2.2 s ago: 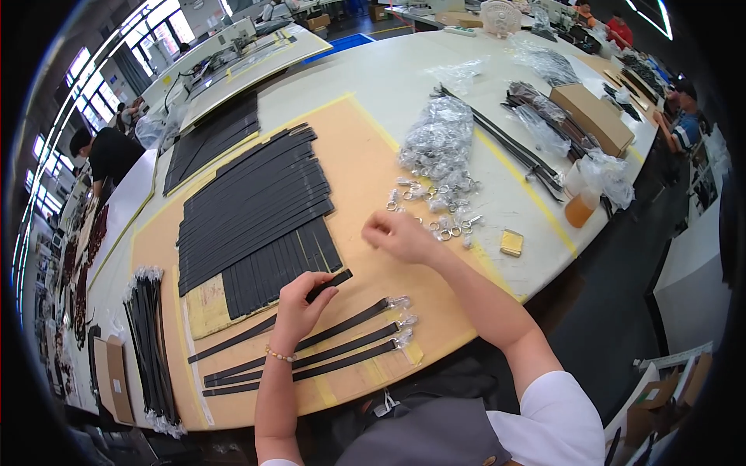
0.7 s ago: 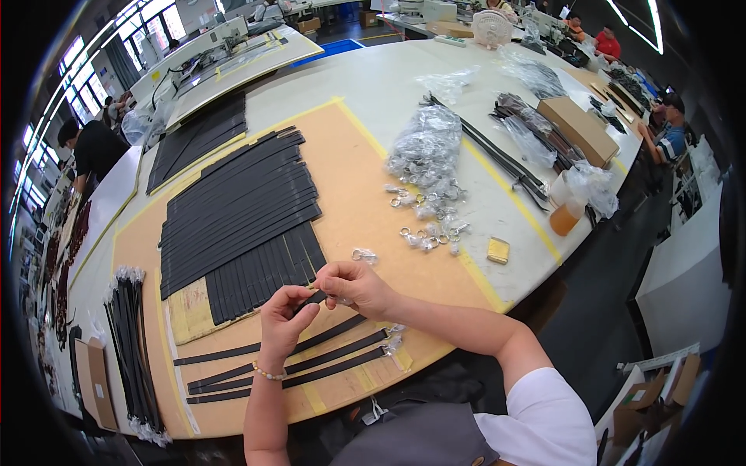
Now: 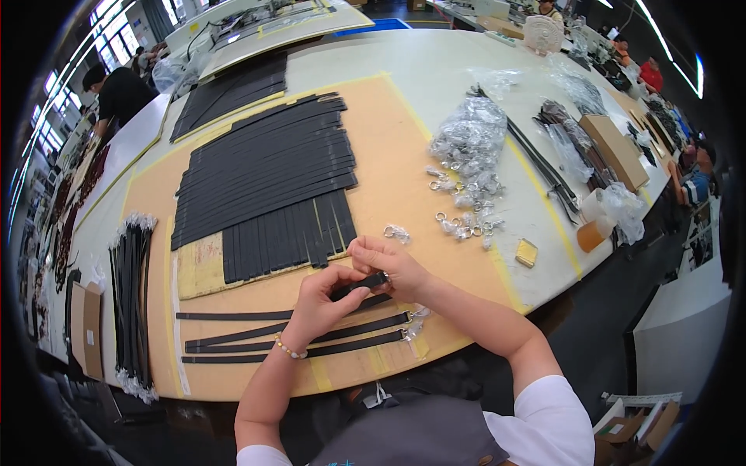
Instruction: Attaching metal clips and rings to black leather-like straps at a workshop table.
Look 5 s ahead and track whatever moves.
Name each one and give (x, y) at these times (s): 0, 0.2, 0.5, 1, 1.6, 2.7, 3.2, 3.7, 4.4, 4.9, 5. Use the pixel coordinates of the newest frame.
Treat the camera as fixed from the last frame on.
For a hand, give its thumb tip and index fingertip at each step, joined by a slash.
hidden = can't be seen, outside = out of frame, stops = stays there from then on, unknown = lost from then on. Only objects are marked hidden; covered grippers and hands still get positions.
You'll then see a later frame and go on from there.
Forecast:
plastic-wrapped metal clip: (386, 280) (386, 274) (385, 278) (385, 269) (365, 281) (370, 287) (384, 298) (383, 299) (380, 299) (375, 297) (374, 296)
left hand: (364, 293)/(361, 278) (365, 288)/(362, 274) (365, 291)/(362, 278) (366, 289)/(360, 279) (350, 286)/(343, 273) (361, 301)/(357, 287) (354, 301)/(348, 286) (355, 299)/(351, 285) (352, 301)/(355, 274) (334, 301)/(345, 275) (333, 301)/(344, 275)
right hand: (358, 244)/(355, 255) (362, 239)/(357, 251) (364, 238)/(355, 248) (363, 245)/(353, 257) (370, 260)/(359, 260) (361, 291)/(359, 291) (360, 289)/(365, 292) (358, 289)/(366, 293) (356, 291)/(364, 291) (357, 292)/(359, 296) (357, 293)/(359, 298)

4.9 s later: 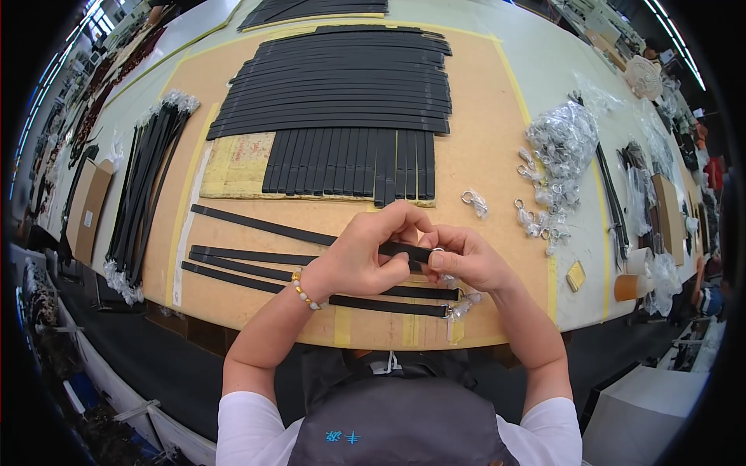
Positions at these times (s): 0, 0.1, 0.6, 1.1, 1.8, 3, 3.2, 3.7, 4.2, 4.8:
black leather strap: (326, 126) (326, 126) (326, 126) (321, 129) (301, 219) (299, 226) (303, 233) (305, 232) (312, 231) (313, 232)
plastic-wrapped metal clip: (443, 266) (442, 264) (468, 265) (457, 253) (457, 253) hidden hidden hidden hidden hidden
plastic-wrapped metal clip: (474, 203) (474, 203) (474, 203) (474, 203) (465, 205) (437, 224) (422, 236) (417, 242) (436, 253) (439, 243)
left hand: (399, 256)/(424, 231) (398, 256)/(422, 230) (420, 246)/(431, 235) (418, 231)/(421, 224) (410, 212)/(411, 195) (408, 232)/(406, 218) (412, 238)/(411, 225) (411, 246)/(408, 232) (421, 258)/(426, 245) (422, 255)/(420, 234)
right hand: (428, 255)/(425, 258) (428, 256)/(423, 261) (438, 230)/(437, 231) (447, 132)/(453, 135) (465, 206)/(473, 200) (455, 220)/(449, 213) (443, 231)/(433, 220) (442, 236)/(427, 226) (442, 254)/(433, 242) (431, 246)/(433, 245)

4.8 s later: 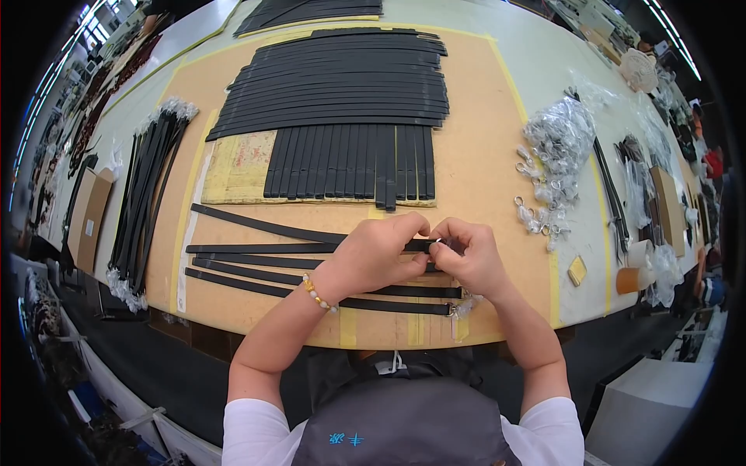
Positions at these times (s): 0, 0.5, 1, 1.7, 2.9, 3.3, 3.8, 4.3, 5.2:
plastic-wrapped metal clip: (439, 242) (442, 243) (443, 244) (440, 245) (441, 250) (442, 253) (444, 256) (438, 246) (471, 244)
left hand: (423, 255)/(421, 235) (420, 256)/(421, 238) (420, 256)/(421, 239) (417, 259)/(420, 241) (405, 258)/(424, 234) (409, 255)/(427, 235) (401, 256)/(414, 238) (411, 258)/(404, 253) (418, 240)/(413, 234)
right hand: (432, 245)/(433, 245) (431, 245)/(431, 249) (429, 247)/(432, 252) (431, 248)/(432, 255) (430, 257)/(430, 264) (423, 253)/(430, 261) (438, 262)/(428, 269) (426, 255)/(426, 259) (442, 123)/(452, 124)

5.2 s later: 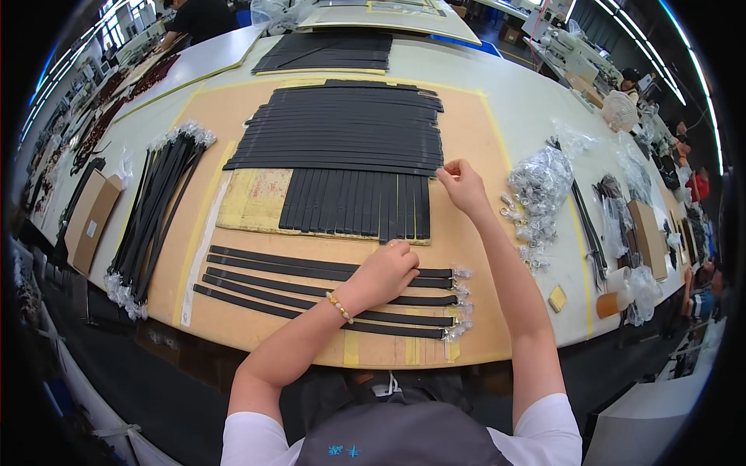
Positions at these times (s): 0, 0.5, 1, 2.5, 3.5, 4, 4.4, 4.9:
black leather strap: (331, 167) (321, 203) (326, 241) (294, 261) (330, 258) (324, 263) stops
plastic-wrapped metal clip: hidden hidden (508, 200) (446, 257) (434, 277) (431, 270) stops
left hand: (415, 273)/(411, 268) (413, 238)/(413, 225) (417, 256)/(417, 241) (427, 270)/(429, 252) (423, 276)/(424, 264) (422, 280)/(422, 268) stops
right hand: (437, 173)/(446, 174) (434, 216)/(433, 211) (511, 213)/(511, 207) (450, 250)/(451, 247) (446, 266)/(439, 260) (423, 273)/(422, 273) (428, 269)/(428, 273) (429, 269)/(430, 275)

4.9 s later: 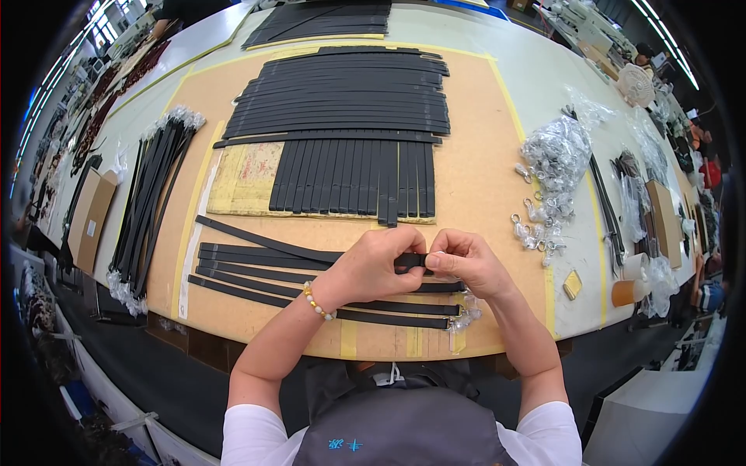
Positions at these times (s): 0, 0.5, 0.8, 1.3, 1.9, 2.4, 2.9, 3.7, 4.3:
black leather strap: (317, 254) (315, 254) (315, 252) (314, 254) (315, 246) (325, 236) (316, 238) (312, 228) (312, 228)
black leather strap: (326, 136) (326, 136) (326, 136) (326, 136) (326, 136) (326, 136) (326, 136) (317, 123) (265, 232)
plastic-wrapped metal clip: (436, 256) (436, 255) (436, 255) (440, 258) (448, 268) (455, 277) (466, 239) stops
left hand: (420, 270)/(419, 252) (420, 267)/(419, 250) (419, 266)/(419, 251) (418, 269)/(419, 255) (422, 273)/(422, 258) (425, 268)/(428, 249) (417, 243)/(422, 235) (431, 248)/(428, 244) (437, 227)/(423, 219)
right hand: (432, 256)/(434, 261) (428, 258)/(433, 260) (426, 259)/(432, 260) (421, 259)/(427, 262) (426, 261)/(434, 276) (438, 256)/(458, 271) (467, 191)/(465, 189) (452, 133)/(454, 131) (480, 214)/(489, 207)

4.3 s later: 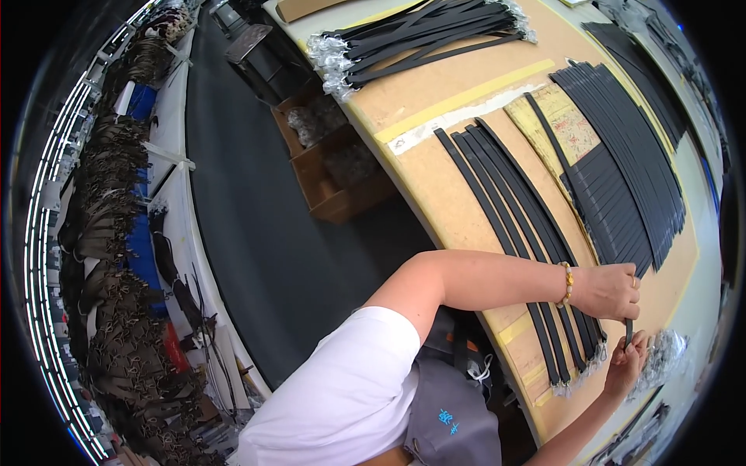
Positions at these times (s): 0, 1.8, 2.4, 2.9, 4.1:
black leather strap: (582, 207) (562, 216) (529, 199) (517, 199) (599, 240)
plastic-wrapped metal clip: hidden (629, 357) (646, 350) (662, 347) (633, 343)
left hand: (619, 323)/(620, 309) (611, 344)/(618, 334) (630, 339)/(638, 328) (640, 341)/(646, 330) (626, 329)/(632, 322)
right hand: (631, 342)/(634, 343) (637, 363)/(637, 342) (645, 356)/(648, 336) (660, 352)/(662, 331) (639, 343)/(646, 329)

